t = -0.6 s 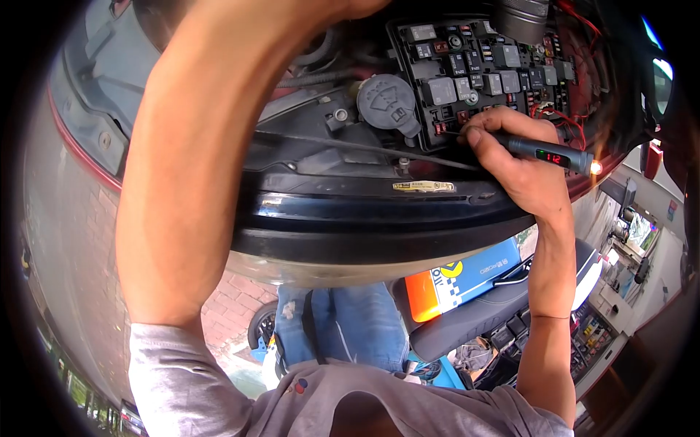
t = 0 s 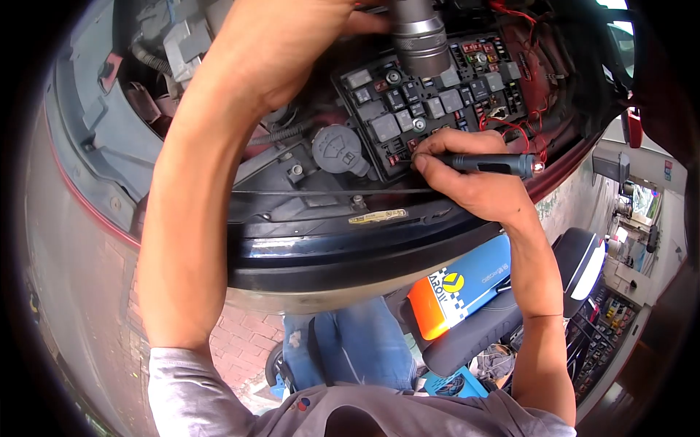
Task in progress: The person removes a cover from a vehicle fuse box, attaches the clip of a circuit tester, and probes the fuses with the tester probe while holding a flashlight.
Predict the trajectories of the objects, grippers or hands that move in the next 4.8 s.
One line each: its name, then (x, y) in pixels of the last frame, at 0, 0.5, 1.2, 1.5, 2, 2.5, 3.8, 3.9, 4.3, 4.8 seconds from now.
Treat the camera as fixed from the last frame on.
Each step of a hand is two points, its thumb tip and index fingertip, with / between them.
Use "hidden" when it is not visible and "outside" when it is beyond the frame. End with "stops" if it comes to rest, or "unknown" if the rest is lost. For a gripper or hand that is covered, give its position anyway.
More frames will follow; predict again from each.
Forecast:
gray metal flashlight: (417, 24) (429, 14) (537, 39) (499, 26) (479, 14) (482, 22) (485, 61) (481, 64) (482, 73) (480, 79)
blue-gray pen circuit tester with red lead: (479, 164) (616, 142) (577, 97) (578, 99) (570, 102) (570, 103) (547, 97) (539, 106) (531, 104) (529, 110)
left hand: outside outside outside outside outside outside outside outside outside (534, 5)/(474, 6)
right hand: (425, 161)/(425, 156) (606, 114)/(591, 104) (555, 82)/(541, 91) (555, 82)/(540, 91) (540, 87)/(531, 95) (538, 88)/(531, 95) (507, 94)/(498, 108) (497, 102)/(491, 112) (487, 109)/(484, 115) (482, 113)/(479, 114)

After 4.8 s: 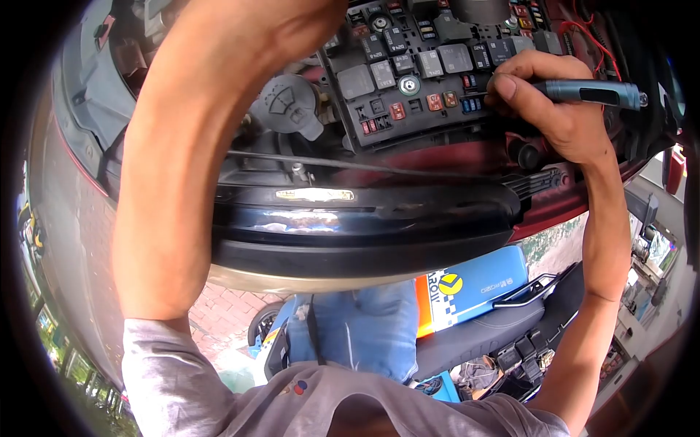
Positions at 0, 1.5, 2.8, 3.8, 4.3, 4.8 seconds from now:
gray metal flashlight: (479, 7) outside outside outside outside outside
blue-gray pen circuit tester with red lead: (569, 91) (572, 94) (571, 95) (573, 97) (573, 101) (575, 109)
right hand: (499, 81)/(497, 85) (499, 93)/(500, 91) (500, 96)/(501, 94) (501, 97)/(500, 96) (502, 102)/(505, 100) (503, 103)/(503, 100)

